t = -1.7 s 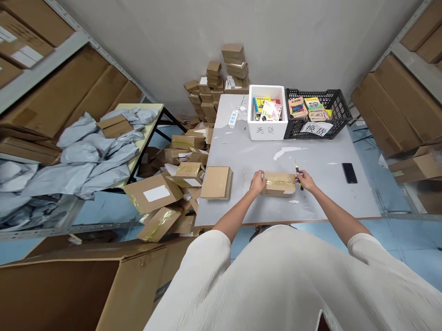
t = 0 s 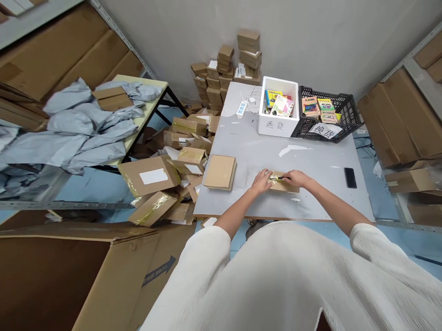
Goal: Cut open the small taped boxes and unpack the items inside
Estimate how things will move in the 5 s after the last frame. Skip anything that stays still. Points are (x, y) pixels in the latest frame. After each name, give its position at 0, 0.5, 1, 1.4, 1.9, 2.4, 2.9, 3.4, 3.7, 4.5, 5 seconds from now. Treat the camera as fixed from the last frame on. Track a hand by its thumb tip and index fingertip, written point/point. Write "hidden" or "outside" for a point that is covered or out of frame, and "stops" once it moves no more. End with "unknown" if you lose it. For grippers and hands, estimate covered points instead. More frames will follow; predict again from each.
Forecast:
small taped cardboard box: (282, 182) (283, 182) (284, 182) (284, 182) (282, 176) (280, 179) (275, 176) stops
black and yellow utility knife: (284, 177) (287, 178) (305, 181) (312, 181) (308, 178) (307, 179) (300, 177) (298, 176) (300, 181) (301, 187) (303, 181)
left hand: (272, 184)/(274, 174) (271, 184)/(277, 174) (270, 184)/(276, 175) (270, 184)/(277, 176) (283, 185)/(285, 180) (280, 186)/(285, 179) (275, 185)/(280, 178) (275, 185)/(280, 178) (275, 185)/(280, 178) (275, 185)/(280, 178) (279, 176)/(284, 169)
right hand: (282, 180)/(283, 182) (286, 181)/(289, 184) (301, 184)/(305, 186) (311, 183)/(314, 186) (310, 180)/(307, 182) (309, 182)/(308, 184) (302, 178)/(300, 180) (300, 176)/(300, 178) (301, 181)/(303, 186) (300, 185)/(302, 191) (306, 183)/(303, 184)

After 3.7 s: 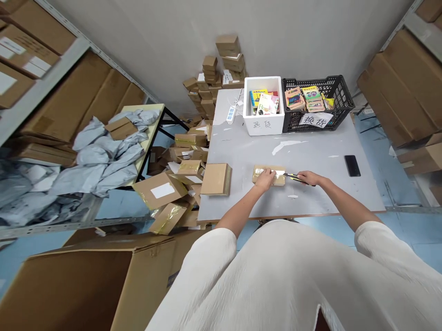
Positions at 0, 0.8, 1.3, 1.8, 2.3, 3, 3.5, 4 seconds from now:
left hand: (271, 184)/(274, 177) (270, 184)/(274, 176) (273, 174)/(277, 166) (273, 175)/(277, 166) (273, 174)/(277, 166) (273, 174)/(276, 167) (274, 175)/(277, 166) (281, 174)/(284, 167)

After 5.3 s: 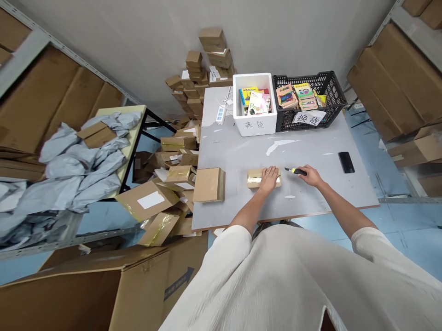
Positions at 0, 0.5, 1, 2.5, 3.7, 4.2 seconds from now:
black and yellow utility knife: (297, 171) (277, 166) (276, 175) (287, 175) (291, 179) (290, 179)
left hand: (276, 176)/(279, 168) (269, 187)/(268, 176) (257, 179)/(259, 175) (268, 184)/(270, 177) (271, 183)/(271, 174) (267, 175)/(269, 169)
right hand: (298, 174)/(295, 169) (278, 170)/(276, 167) (275, 178)/(277, 177) (288, 177)/(288, 177) (286, 177)/(291, 180) (288, 181)/(287, 178)

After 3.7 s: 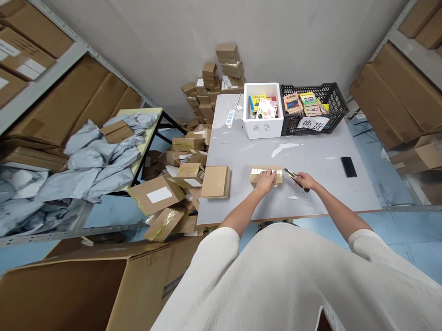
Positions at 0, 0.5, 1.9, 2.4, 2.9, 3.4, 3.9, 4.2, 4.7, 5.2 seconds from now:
black and yellow utility knife: (296, 178) (294, 178) (292, 174) (300, 168) (303, 175) (302, 173) (301, 178) stops
left hand: (275, 182)/(276, 174) (272, 175)/(274, 169) (272, 174)/(273, 168) (273, 177)/(273, 168) (269, 185)/(271, 177) (268, 184)/(269, 176) (259, 181)/(253, 169) (260, 181)/(253, 166) (258, 181)/(259, 180) (259, 190)/(264, 182)
right hand: (291, 177)/(295, 180) (293, 181)/(291, 178) (293, 178)/(291, 174) (301, 172)/(300, 168) (303, 180)/(304, 178) (297, 177)/(297, 173) (284, 175)/(282, 169) (285, 170)/(284, 163) (281, 166)/(279, 164) (281, 174)/(278, 165)

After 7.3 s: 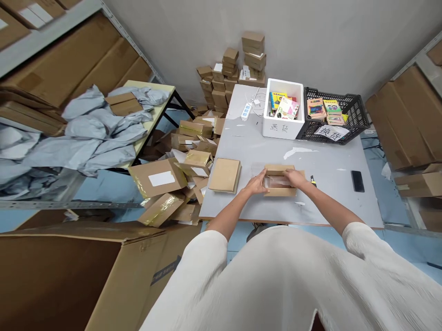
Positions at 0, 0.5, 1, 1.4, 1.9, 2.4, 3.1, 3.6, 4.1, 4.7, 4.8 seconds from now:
small taped cardboard box: (280, 181) (281, 180) (280, 180) (280, 180) (276, 167) (280, 162) (279, 163) (278, 157) (275, 148) stops
translucent plastic wrap: (278, 182) (271, 183) (273, 182) (274, 181) (300, 170) (297, 192) stops
small orange picture book: hidden hidden hidden hidden (299, 172) (297, 193) stops
left hand: (268, 192)/(267, 167) (269, 193)/(267, 168) (269, 192)/(266, 168) (269, 191)/(268, 169) (271, 181)/(266, 162) (267, 173)/(265, 159) (266, 176)/(265, 164) (265, 171)/(267, 160) (267, 166)/(264, 153) (264, 179)/(265, 172) (269, 182)/(272, 175)
right hand: (289, 178)/(284, 177) (275, 185)/(272, 184) unknown

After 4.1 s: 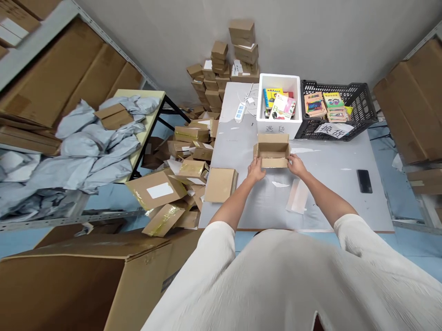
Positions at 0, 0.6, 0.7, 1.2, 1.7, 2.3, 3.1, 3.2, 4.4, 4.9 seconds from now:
translucent plastic wrap: (298, 196) (298, 196) (298, 196) (296, 196) (281, 194) stops
small orange picture book: (298, 196) (298, 196) (298, 196) (297, 197) (281, 195) (282, 197) (279, 195) (279, 196) (281, 193) (286, 184)
left hand: (266, 171)/(262, 157) (262, 186)/(264, 177) (268, 189)/(271, 180) (287, 203)/(289, 194) (278, 205)/(278, 195) (277, 204)/(281, 193) (276, 201)/(272, 191) (276, 200)/(272, 192) (272, 192)/(276, 191) (279, 188)/(278, 182)
right hand: (288, 163)/(284, 158) (304, 183)/(303, 175) (306, 187)/(306, 179) (297, 199)/(297, 193) (281, 198)/(283, 196) (290, 193)/(285, 191) (286, 199)/(285, 194) (286, 199)/(284, 195) (290, 196)/(289, 194) (293, 193)/(294, 188)

